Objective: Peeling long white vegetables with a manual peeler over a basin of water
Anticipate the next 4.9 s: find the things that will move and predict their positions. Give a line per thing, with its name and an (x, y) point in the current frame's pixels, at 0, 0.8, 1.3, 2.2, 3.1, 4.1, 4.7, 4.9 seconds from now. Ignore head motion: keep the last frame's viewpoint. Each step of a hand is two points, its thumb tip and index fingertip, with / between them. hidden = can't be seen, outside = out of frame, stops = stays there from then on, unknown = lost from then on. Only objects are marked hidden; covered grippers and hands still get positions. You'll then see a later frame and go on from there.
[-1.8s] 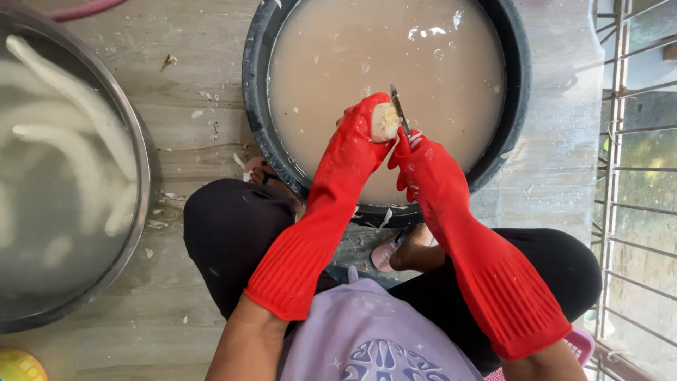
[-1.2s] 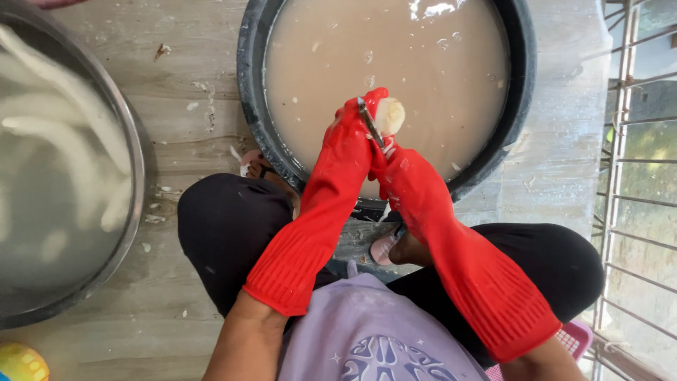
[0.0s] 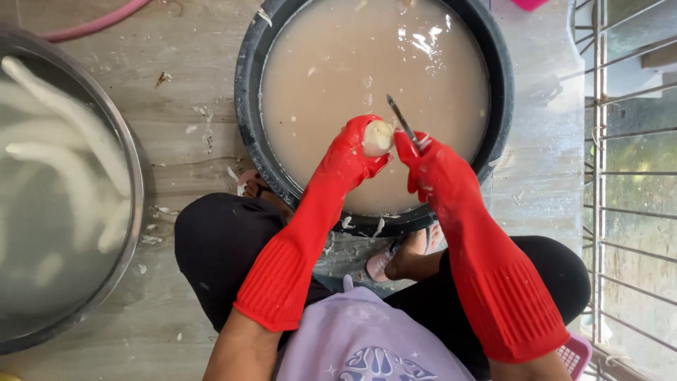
tapered white root vegetable: (378, 138) (375, 154) (372, 166) (381, 156) (379, 166) (389, 154) stops
metal vegetable peeler: (403, 121) (382, 144) (379, 143) (379, 171) (382, 177) (391, 166) (401, 155) (402, 157)
left hand: (368, 119)/(377, 117) (382, 156)/(378, 155) (396, 190)/(396, 149) (384, 143)/(390, 146) (375, 136)/(396, 155) (405, 183)/(401, 143) (405, 183)/(397, 132) (409, 188)/(404, 139)
right hand: (402, 150)/(392, 159) (369, 167)/(367, 172) (372, 174)/(374, 174) (386, 193)/(394, 185) (398, 193)/(391, 200) (415, 181)/(404, 180) (419, 189)/(414, 188) (409, 185)/(407, 187)

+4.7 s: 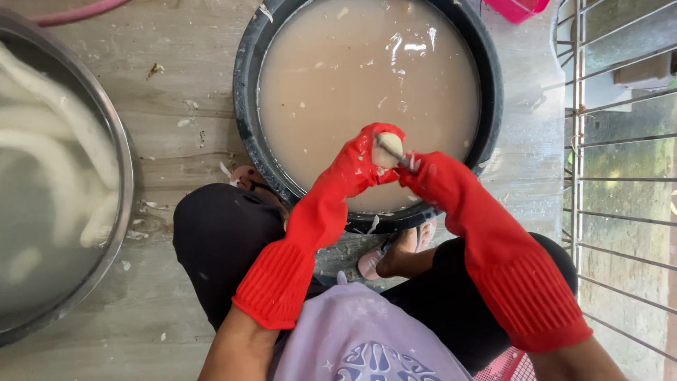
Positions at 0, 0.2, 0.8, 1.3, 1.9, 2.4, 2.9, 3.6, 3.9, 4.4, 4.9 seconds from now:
tapered white root vegetable: (386, 151) (383, 152) (382, 156) (385, 169) (362, 153) (382, 123) (403, 93) (391, 106) (380, 109) (391, 128) (390, 116)
metal vegetable peeler: (396, 152) (395, 154) (390, 167) (398, 157) (402, 138) (408, 122) (435, 52) (424, 44) (407, 88) (403, 121) (403, 110)
left hand: (400, 178)/(393, 129) (404, 182)/(399, 135) (391, 164)/(399, 141) (394, 191)/(407, 164) (392, 135)/(384, 129) (330, 147)/(314, 146) (396, 59)/(405, 64) (409, 133)/(400, 72) (393, 139)/(381, 83) (400, 146)/(400, 110) (406, 146)/(397, 101)
right hand: (412, 185)/(407, 185) (402, 182)/(400, 184) (398, 186)/(395, 189) (417, 179)/(435, 173) (414, 169)/(410, 173) (403, 137)/(409, 127) (415, 57)/(407, 65) (412, 61)/(394, 78) (407, 103)/(406, 117) (411, 153)/(419, 148) (410, 158)/(413, 144)

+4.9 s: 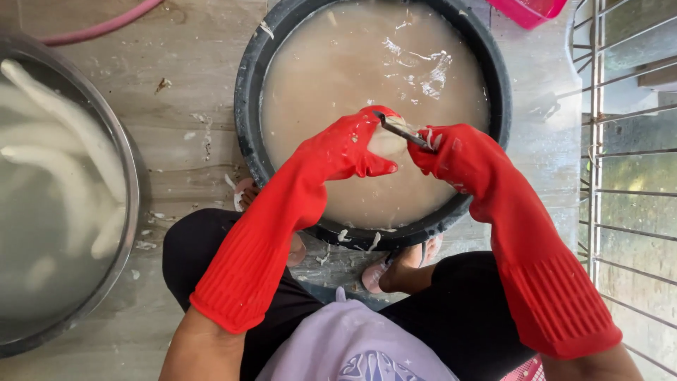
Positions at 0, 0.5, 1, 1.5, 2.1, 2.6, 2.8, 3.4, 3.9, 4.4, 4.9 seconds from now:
tapered white root vegetable: (387, 142) (374, 127) (370, 129) (371, 125) (370, 123) (374, 120) (364, 127) (372, 132) (364, 135) (324, 113) (383, 109)
metal vegetable peeler: (403, 132) (406, 125) (385, 129) (390, 114) (395, 111) (384, 141) (402, 123) (382, 142) (384, 131) (413, 114) (462, 63)
left hand: (402, 173)/(395, 125) (406, 150)/(394, 99) (394, 135)/(379, 95) (397, 115)/(388, 104) (401, 141)/(384, 78) (382, 90)/(388, 96) (395, 127)/(381, 78) (390, 94)/(390, 83) (352, 89)/(373, 87) (339, 116)/(310, 94) (394, 109)/(376, 96)
right hand: (410, 181)/(413, 167) (416, 163)/(414, 165) (389, 169)/(394, 169) (416, 161)/(417, 155) (402, 159)/(401, 159) (387, 164)/(392, 173) (395, 166)/(401, 168) (393, 176)/(400, 174) (403, 169)/(412, 165) (412, 132)/(422, 159) (431, 95)/(433, 109)

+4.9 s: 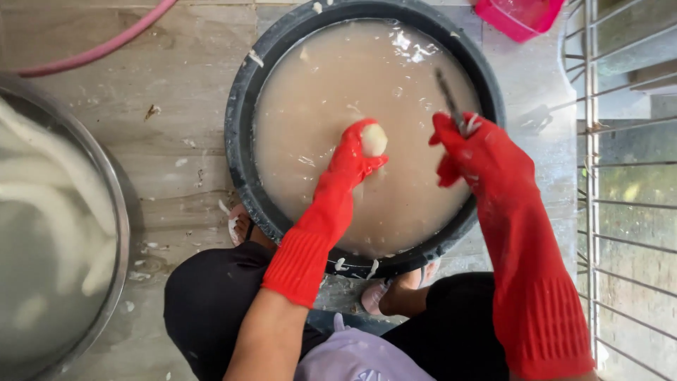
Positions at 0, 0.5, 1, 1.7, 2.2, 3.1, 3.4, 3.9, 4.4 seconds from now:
tapered white root vegetable: (372, 140) (438, 184) (392, 184) (351, 177) (354, 178) (334, 175) (340, 171) (341, 170) (348, 170)
metal vegetable peeler: (451, 102) (461, 114) (435, 114) (367, 178) (366, 192) (337, 203) (362, 185) (339, 210) (343, 212)
left hand: (384, 141)/(366, 125) (460, 199)/(476, 145) (366, 156)/(340, 108) (318, 164)/(342, 157) (341, 141)/(359, 141) (300, 154)/(322, 148) (316, 142)/(341, 138) (315, 145)/(339, 135) (320, 141)/(351, 134)
right hand: (420, 134)/(423, 146) (405, 145)/(383, 118) (380, 131)/(361, 111) (370, 194)/(386, 206) (374, 233)/(386, 231) (369, 255)/(355, 241) (372, 235)/(372, 226) (342, 241)/(353, 245) (357, 231)/(361, 236)

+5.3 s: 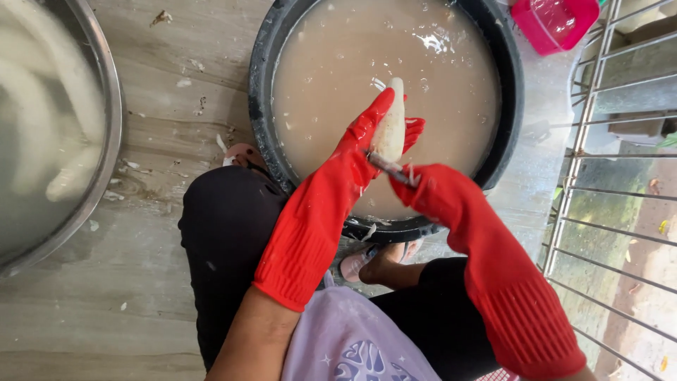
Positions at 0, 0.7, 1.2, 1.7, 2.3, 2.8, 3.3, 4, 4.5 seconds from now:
tapered white root vegetable: (389, 127) (388, 143) (385, 144) (382, 137) (384, 137) (383, 144) (386, 150) (386, 146) (383, 140)
metal vegetable peeler: (391, 169) (410, 139) (407, 144) (385, 163) (390, 149) (384, 160) (399, 139) (401, 135) (387, 162)
left hand: (390, 94)/(404, 94) (401, 96)/(398, 124) (385, 111)/(405, 120) (387, 106)/(408, 126) (373, 110)/(395, 113) (384, 113)/(401, 118) (401, 110)/(392, 142) (391, 112)/(397, 133) (381, 116)/(393, 132)
right hand: (400, 190)/(404, 195) (416, 186)/(417, 183) (412, 179)/(417, 185) (393, 179)/(410, 181) (399, 153)/(415, 160) (401, 154)/(409, 165) (403, 162)/(404, 184) (403, 154)/(412, 171) (396, 166)/(411, 174)

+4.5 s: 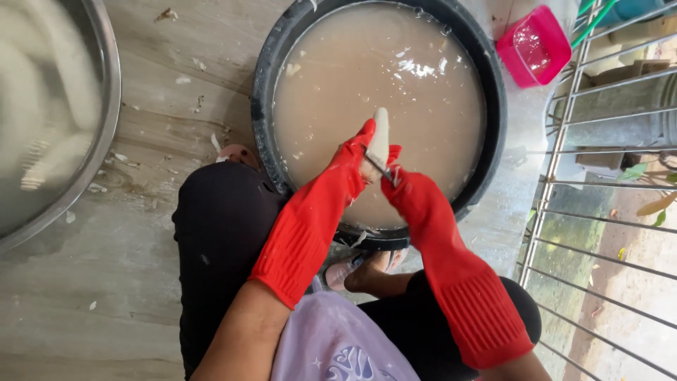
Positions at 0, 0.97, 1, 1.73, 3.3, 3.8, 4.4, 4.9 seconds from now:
tapered white root vegetable: (377, 146) (378, 143) (379, 146) (376, 148) (384, 157) (380, 144) (420, 137) (401, 133)
metal vegetable peeler: (380, 166) (383, 158) (384, 161) (381, 156) (401, 140) (405, 161) (460, 118) (469, 107)
left hand: (376, 122)/(386, 139) (375, 119)/(395, 123) (377, 120)/(397, 123) (379, 120)/(395, 131) (393, 125)/(390, 143) (394, 108)/(396, 123) (425, 151)/(434, 117) (422, 167)/(400, 117)
right hand: (388, 170)/(401, 180) (379, 184)/(393, 196) (382, 181)/(396, 193) (390, 183)/(391, 198) (422, 178)/(411, 173) (395, 179)/(398, 185) (455, 131)/(406, 152) (453, 120)/(436, 132)

